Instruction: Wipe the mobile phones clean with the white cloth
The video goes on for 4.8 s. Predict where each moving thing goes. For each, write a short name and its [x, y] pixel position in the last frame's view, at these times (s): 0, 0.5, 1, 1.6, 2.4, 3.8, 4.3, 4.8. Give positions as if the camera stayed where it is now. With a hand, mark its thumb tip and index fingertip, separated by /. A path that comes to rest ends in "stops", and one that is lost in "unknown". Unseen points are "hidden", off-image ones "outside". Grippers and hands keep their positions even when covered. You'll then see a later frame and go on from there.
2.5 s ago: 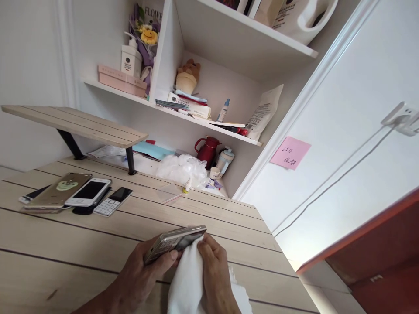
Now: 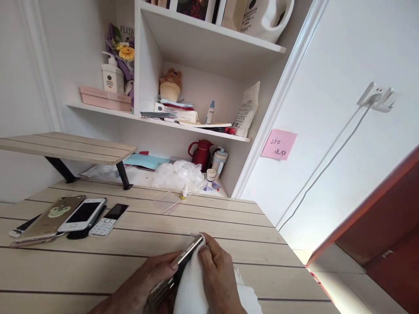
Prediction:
left hand: [183, 260]/[197, 262] [188, 275]/[198, 250] [187, 275]/[197, 250] [185, 283]/[192, 247] [187, 281]/[194, 245] [187, 275]/[197, 244] stops
right hand: [201, 246]/[192, 245] [202, 249]/[198, 233] [202, 251]/[194, 234] [205, 250]/[197, 235] [205, 248]/[197, 234] [206, 249]/[199, 233] [206, 251]/[198, 235] [203, 249]/[195, 235]

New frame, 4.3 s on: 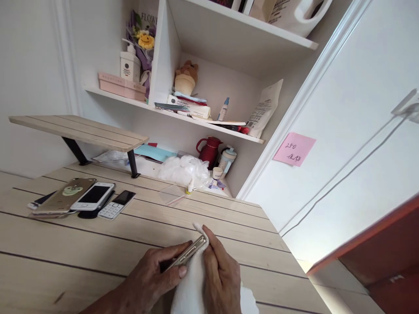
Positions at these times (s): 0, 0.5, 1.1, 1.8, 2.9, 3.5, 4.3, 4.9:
gold keypad phone: [185, 256] [182, 256] [183, 256] [182, 255] [184, 253] [187, 248] [177, 266] [176, 263]
white cloth: [196, 282] [195, 282] [194, 287] [194, 284] [197, 281] [197, 281] [179, 288] [182, 289]
left hand: [191, 268]/[202, 240] [191, 268]/[202, 239] [189, 269]/[201, 244] [190, 267]/[200, 241] [189, 267]/[198, 237] [187, 258]/[185, 275] [189, 279]/[184, 288] unknown
right hand: [210, 246]/[202, 230] [206, 244]/[199, 230] [208, 244]/[202, 229] [204, 244]/[197, 230] [204, 242]/[195, 237] [205, 239]/[198, 238] [186, 274]/[182, 250] [193, 262]/[187, 240]

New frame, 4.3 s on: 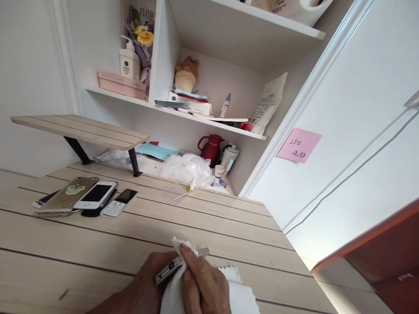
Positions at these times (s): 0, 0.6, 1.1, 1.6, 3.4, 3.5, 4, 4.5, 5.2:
right hand: [188, 272]/[184, 249] [196, 260]/[189, 238] [194, 263]/[188, 238] [190, 266]/[186, 241] [192, 268]/[186, 245] [190, 267]/[185, 245] [192, 264]/[191, 244] [190, 270]/[184, 250] [192, 263]/[188, 245]

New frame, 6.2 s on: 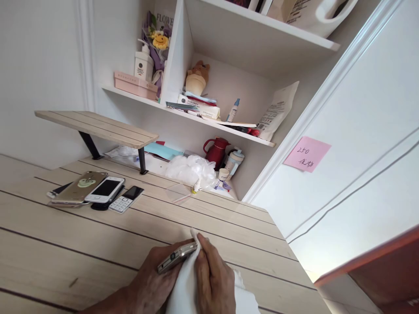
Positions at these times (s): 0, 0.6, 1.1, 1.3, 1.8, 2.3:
white cloth: [189, 283] [193, 281] [197, 281] [192, 281] [200, 278] [200, 280]
left hand: [193, 263]/[199, 258] [191, 261]/[197, 259] [192, 260]/[200, 246] [192, 259]/[201, 243] [188, 258]/[196, 240] [189, 257]/[196, 240]
right hand: [203, 256]/[197, 236] [208, 248]/[202, 233] [211, 246]/[206, 230] [206, 253]/[202, 234] [211, 239]/[206, 232] [208, 241]/[203, 234]

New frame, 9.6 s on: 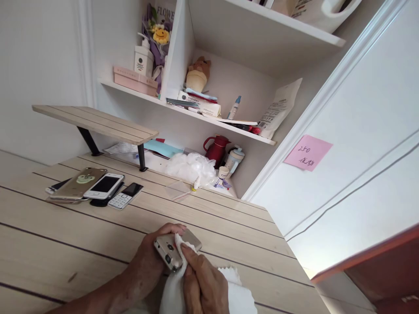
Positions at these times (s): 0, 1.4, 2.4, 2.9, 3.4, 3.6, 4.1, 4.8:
right hand: [189, 265]/[181, 247] [188, 268]/[180, 246] [192, 263]/[183, 242] [194, 258]/[184, 239] [193, 256]/[186, 237] [190, 263]/[183, 240] [185, 270]/[176, 248] [186, 268]/[178, 246]

